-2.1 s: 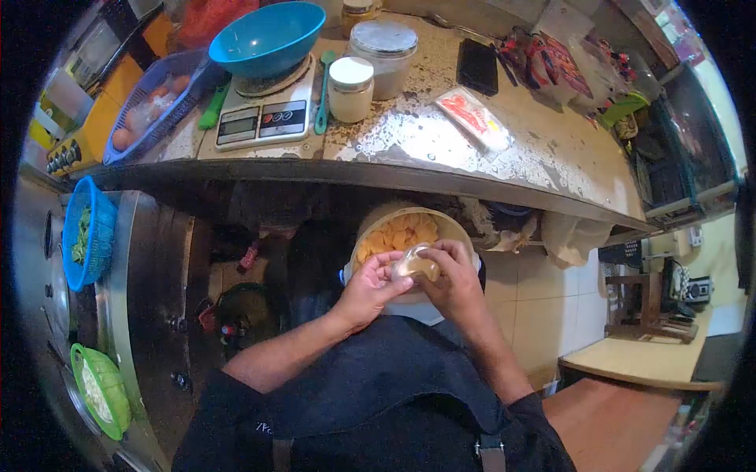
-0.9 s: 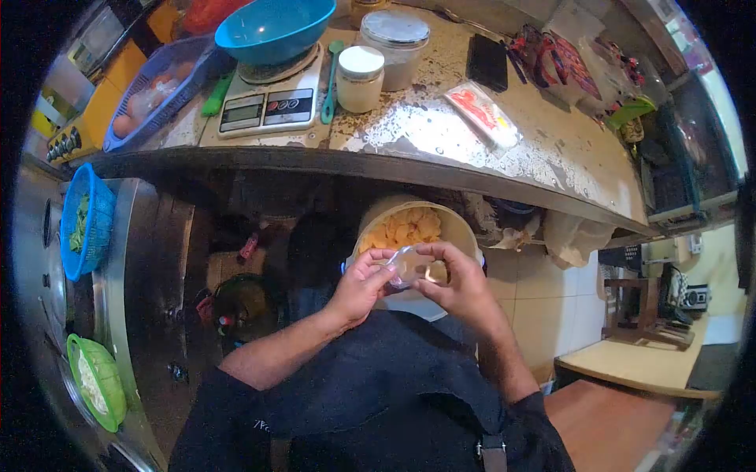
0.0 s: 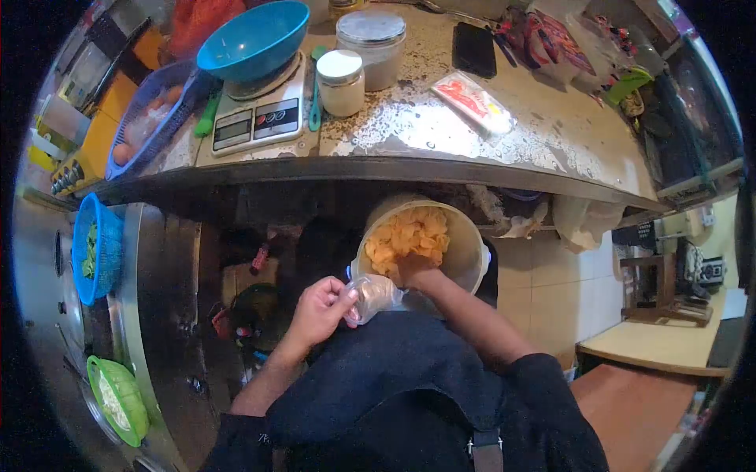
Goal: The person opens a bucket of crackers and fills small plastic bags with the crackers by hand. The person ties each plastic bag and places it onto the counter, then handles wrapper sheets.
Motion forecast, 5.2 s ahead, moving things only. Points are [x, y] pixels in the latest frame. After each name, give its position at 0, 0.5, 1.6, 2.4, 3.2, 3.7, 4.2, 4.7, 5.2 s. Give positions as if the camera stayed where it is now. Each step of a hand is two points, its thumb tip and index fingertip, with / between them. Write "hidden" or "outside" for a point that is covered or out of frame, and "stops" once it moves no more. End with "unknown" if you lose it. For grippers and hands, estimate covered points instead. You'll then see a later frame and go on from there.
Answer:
small clear plastic bag: [373, 296] [393, 270] [406, 261] [409, 261] [406, 264] [409, 265] [403, 271] [405, 271] [405, 279]
handful of crackers: hidden [445, 263] [433, 249] [428, 259] [425, 258] hidden hidden hidden hidden
left hand: [354, 294]/[349, 299] [386, 276]/[386, 277] [407, 273]/[402, 262] [406, 277]/[401, 271] [401, 275]/[395, 272] [399, 279]/[394, 274] [399, 288]/[399, 282] [399, 280]/[398, 273] [394, 283]/[389, 262]
right hand: [395, 279]/[399, 263] [445, 255]/[447, 240] [426, 256]/[439, 238] [417, 269]/[421, 244] [434, 267]/[425, 243] [434, 266]/[431, 245] [416, 284]/[401, 266] [403, 289]/[406, 282] [402, 294]/[413, 288]

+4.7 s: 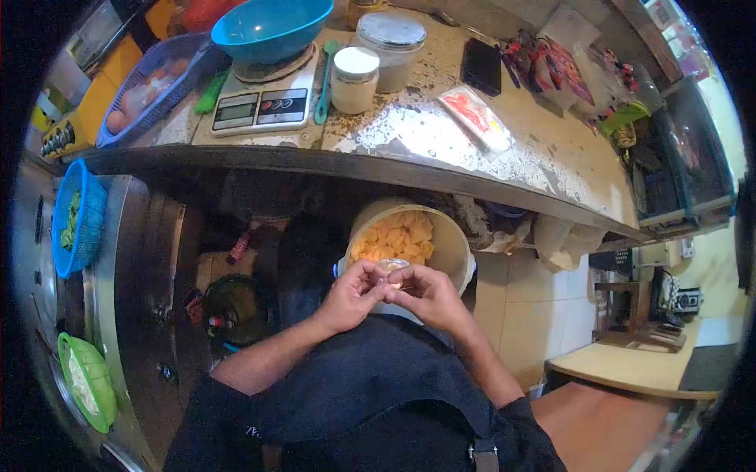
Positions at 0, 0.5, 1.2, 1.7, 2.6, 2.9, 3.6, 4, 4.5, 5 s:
small clear plastic bag: [393, 274] [391, 282] [373, 292] [356, 274] [361, 290] [380, 272] [394, 272] [383, 286] [369, 298] [360, 297]
left hand: [386, 283]/[385, 276] [380, 285]/[377, 264] [359, 287]/[356, 281] [337, 263]/[339, 259] [354, 280]/[356, 276] [371, 273]/[374, 255] [396, 289]/[390, 257] [378, 285]/[375, 264] [360, 289]/[358, 280] [345, 293]/[344, 288]
right hand: [390, 292]/[393, 285] [387, 297]/[399, 292] [528, 461]/outside [448, 273]/[451, 257] [394, 280]/[397, 272] [420, 276]/[425, 265] [430, 268]/[423, 259] [441, 290]/[439, 271] [406, 241]/[407, 230] [403, 232]/[406, 231]

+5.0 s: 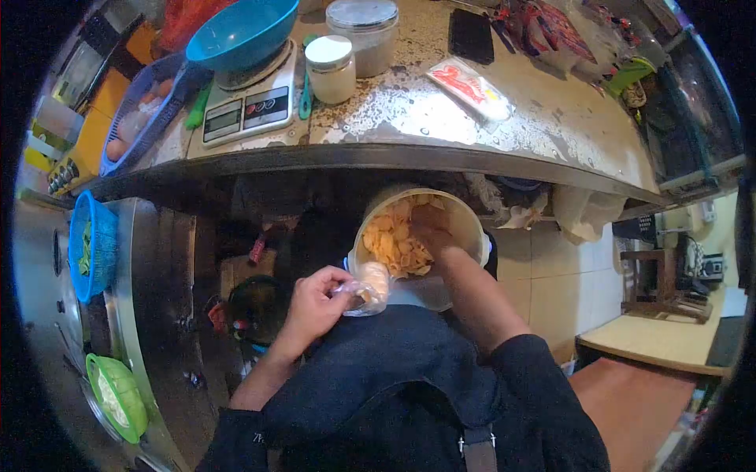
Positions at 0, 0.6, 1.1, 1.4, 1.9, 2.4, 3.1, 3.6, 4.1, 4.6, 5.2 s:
small clear plastic bag: [369, 289] [369, 286] [393, 280] [393, 270] [422, 256] [396, 257] [438, 205] [429, 220] [421, 246] [433, 235] [391, 284]
left hand: [352, 286]/[352, 281] [355, 274]/[350, 270] [385, 260]/[380, 267] [387, 249]/[392, 255] [420, 252]/[429, 234] [388, 215]/[414, 209] [415, 244]/[423, 179] [437, 178]/[444, 171] [444, 223]/[446, 229] [405, 193]/[437, 217] [379, 272]/[377, 273]
right hand: [415, 216]/[419, 215] [446, 249]/[444, 253] [450, 330]/[444, 294] [425, 285]/[420, 267] [431, 228]/[437, 210] [422, 236]/[421, 215] [462, 195]/[472, 177] [459, 156]/[443, 121] [452, 170]/[436, 148] [450, 224]/[430, 199] [422, 263]/[420, 249]

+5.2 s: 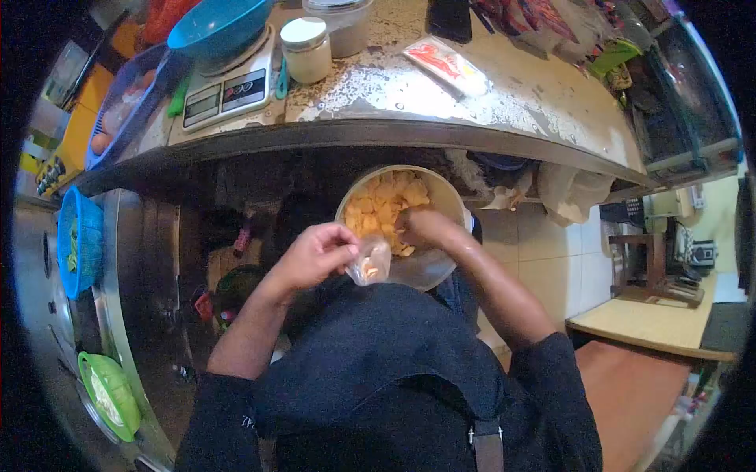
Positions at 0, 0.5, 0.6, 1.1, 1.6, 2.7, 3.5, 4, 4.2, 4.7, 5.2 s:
small clear plastic bag: [370, 261] [366, 242] [367, 243] [373, 241] [344, 239] [315, 234] [317, 234] [367, 244] [381, 251] [395, 224] [410, 209]
left hand: [357, 248]/[356, 250] [352, 244]/[349, 229] [353, 244]/[349, 223] [357, 247]/[351, 220] [319, 230]/[316, 229] [260, 209]/[255, 205] [266, 208]/[262, 203] [355, 221]/[352, 212] [374, 230]/[371, 221] [350, 210]/[387, 139] [417, 172]/[434, 178]
right hand: [404, 242]/[402, 229] [399, 253]/[402, 243] [403, 240]/[403, 231] [399, 233]/[391, 217] [397, 239]/[397, 233] [367, 243]/[368, 239] [410, 241]/[413, 234] [589, 468]/outside [598, 455]/[574, 464] [405, 220]/[415, 194] [446, 124]/[473, 77]

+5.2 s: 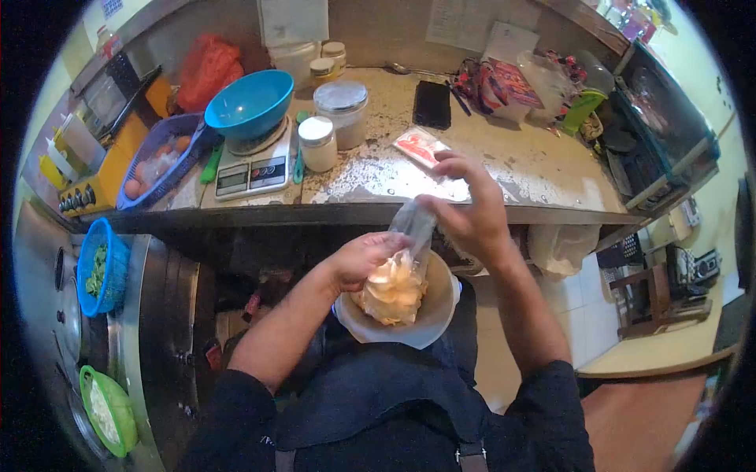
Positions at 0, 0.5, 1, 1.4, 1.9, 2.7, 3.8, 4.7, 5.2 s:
small clear plastic bag: [397, 271] [395, 291] [387, 259] [368, 242] [371, 242] [413, 281] [401, 292] [411, 313] [408, 303]
left hand: [404, 243]/[419, 247] [406, 277]/[420, 277] [369, 308]/[385, 263] [400, 281]/[403, 264] [393, 287]/[421, 278] [397, 298]/[392, 293] [399, 267]/[409, 254] [401, 285]/[402, 275] [396, 277]/[392, 275]
right hand: [419, 206]/[437, 168] [431, 274]/[414, 227] [422, 272]/[427, 269] [386, 293]/[383, 291] [413, 281]/[394, 289] [410, 305]/[409, 294] [412, 264]/[410, 261] [410, 276]/[409, 279] [408, 291]/[406, 276]

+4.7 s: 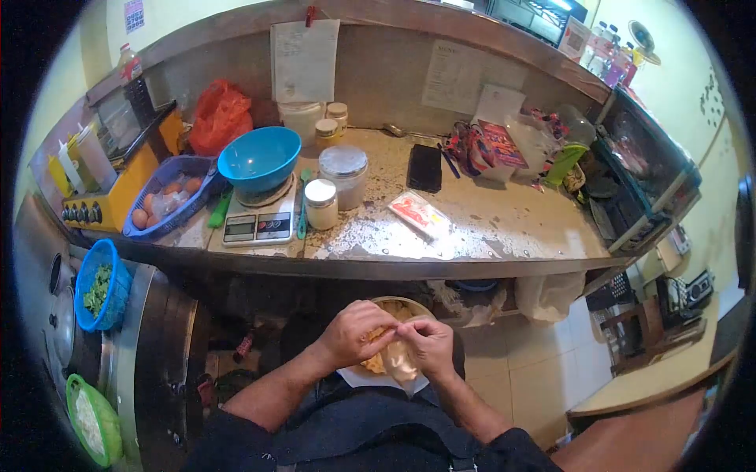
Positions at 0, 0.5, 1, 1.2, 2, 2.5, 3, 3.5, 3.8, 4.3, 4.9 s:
small clear plastic bag: [402, 359] [399, 350] [391, 317] [395, 314] [398, 340] [388, 350] [392, 345] [409, 358] [405, 357] [408, 349] [468, 290]
left hand: [393, 334]/[395, 326] [389, 327]/[385, 325] [389, 320]/[396, 323] [394, 327]/[398, 331] [398, 332]/[395, 321] [381, 331]/[389, 320] [399, 326]/[402, 314] [406, 336]/[409, 331] [402, 342]/[399, 337] [397, 342]/[398, 332] [395, 325]/[398, 287]
right hand: [401, 327]/[400, 329] [399, 339]/[398, 327] [392, 342]/[394, 323] [403, 340]/[404, 326] [401, 332]/[406, 319] [397, 326]/[397, 327] [404, 329]/[405, 322] [416, 341]/[411, 335] [411, 343]/[406, 335] [405, 335]/[402, 328] [497, 262]/[494, 263]

